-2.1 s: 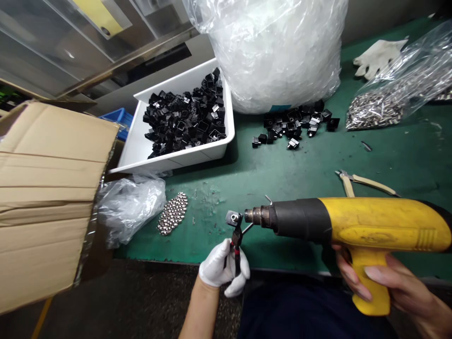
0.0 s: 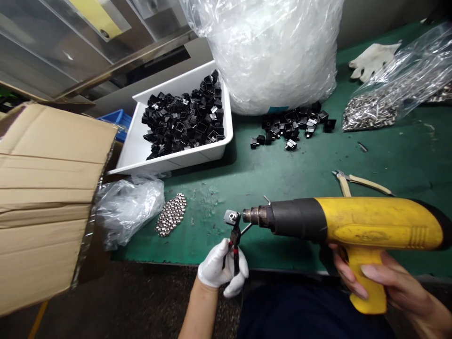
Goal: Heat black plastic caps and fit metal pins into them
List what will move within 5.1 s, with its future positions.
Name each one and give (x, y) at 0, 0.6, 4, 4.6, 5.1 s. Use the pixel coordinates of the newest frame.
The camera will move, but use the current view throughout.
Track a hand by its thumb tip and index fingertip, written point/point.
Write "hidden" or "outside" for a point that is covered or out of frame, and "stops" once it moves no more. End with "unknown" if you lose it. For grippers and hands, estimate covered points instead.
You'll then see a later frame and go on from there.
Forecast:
left hand: (226, 239)/(242, 276) (225, 238)/(242, 277) (224, 240)/(254, 277) (221, 233)/(236, 275) (221, 235)/(234, 281)
right hand: (367, 269)/(334, 254) (364, 267)/(331, 247) (367, 262)/(337, 245) (365, 263)/(332, 248) (363, 266)/(337, 264)

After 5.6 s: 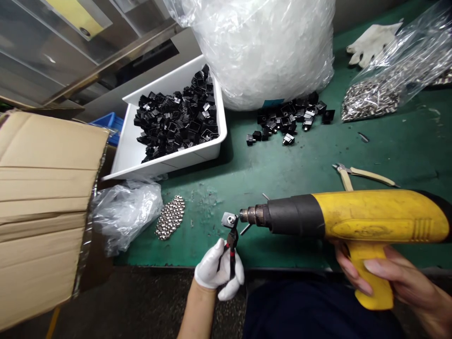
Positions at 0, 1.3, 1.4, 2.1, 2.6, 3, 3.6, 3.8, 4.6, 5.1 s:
yellow heat gun: (341, 216) (342, 216) (342, 216) (343, 216) (343, 216) (343, 216) (350, 217) (344, 216) (347, 212) (349, 211)
red and black pliers: (230, 249) (231, 252) (231, 252) (232, 252) (232, 253) (232, 253) (228, 229) (232, 232) (237, 229) (239, 230)
black plastic cap with metal pin: (229, 219) (232, 223) (233, 224) (234, 225) (234, 225) (234, 225) (216, 208) (220, 211) (225, 207) (227, 207)
left hand: (224, 238)/(232, 290) (225, 240)/(237, 292) (225, 241)/(237, 292) (224, 240)/(239, 290) (225, 242)/(240, 291) (225, 242)/(241, 291) (217, 233)/(244, 239) (226, 234)/(251, 240) (229, 233)/(256, 241) (230, 233)/(257, 241)
right hand: (370, 264)/(336, 253) (370, 262)/(335, 247) (370, 263)/(336, 247) (371, 262)/(336, 247) (370, 262)/(335, 247) (371, 263)/(337, 247) (371, 261)/(336, 245) (368, 262)/(336, 244) (374, 262)/(343, 246) (374, 260)/(339, 239)

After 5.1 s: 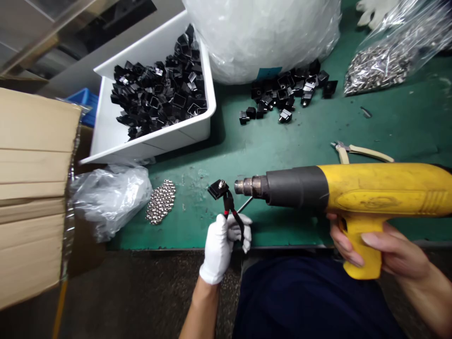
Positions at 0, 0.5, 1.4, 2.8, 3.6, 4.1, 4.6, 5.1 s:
yellow heat gun: (343, 189) (344, 189) (347, 188) (345, 194) (337, 202) stops
black plastic cap with metal pin: (218, 189) (219, 189) (224, 188) (209, 212) (208, 221) stops
left hand: (220, 216)/(249, 223) (220, 215)/(250, 223) (224, 215)/(252, 224) (214, 221)/(211, 212) stops
right hand: (365, 235)/(331, 218) (366, 237)/(332, 218) (368, 235)/(333, 216) (370, 238)/(333, 222) (366, 242)/(339, 244) (365, 241)/(339, 244) (366, 240)/(338, 240) (366, 241)/(340, 240)

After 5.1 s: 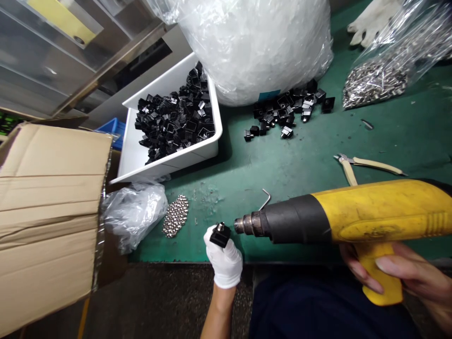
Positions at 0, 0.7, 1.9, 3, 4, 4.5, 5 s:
yellow heat gun: (346, 216) (348, 216) (330, 220) (312, 225) (313, 224) (322, 222) (321, 223)
black plastic cap with metal pin: (220, 234) (224, 238) (209, 242) hidden (211, 241) stops
left hand: (225, 238)/(221, 227) (226, 237)/(223, 229) (219, 246)/(220, 231) unknown
right hand: (377, 259)/(351, 257) (374, 262)/(351, 259) (354, 263)/(334, 273) (335, 264)/(317, 272) (336, 265)/(321, 274) (347, 263)/(328, 272) (346, 263)/(330, 277)

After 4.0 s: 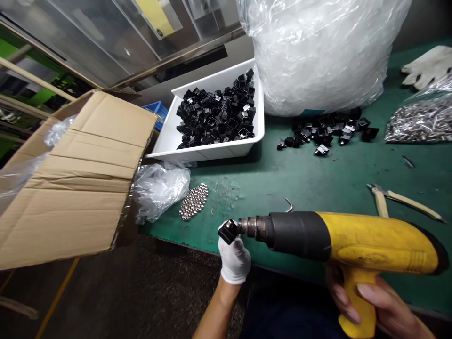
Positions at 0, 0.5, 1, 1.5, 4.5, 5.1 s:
yellow heat gun: (342, 240) (352, 240) (352, 240) (353, 240) outside outside
red and black pliers: hidden hidden hidden hidden (299, 245) (331, 246)
black plastic cap with metal pin: (228, 232) (230, 232) (231, 232) (232, 231) (290, 212) (331, 204)
left hand: (237, 241)/(240, 226) (239, 242)/(238, 225) (239, 242)/(238, 224) (238, 244)/(240, 227) (292, 242)/(324, 281) (313, 247)/(319, 256)
right hand: (359, 286)/(338, 293) (371, 288)/(345, 293) (371, 286)/(348, 298) (374, 284)/(352, 299) outside (351, 272)/(316, 247)

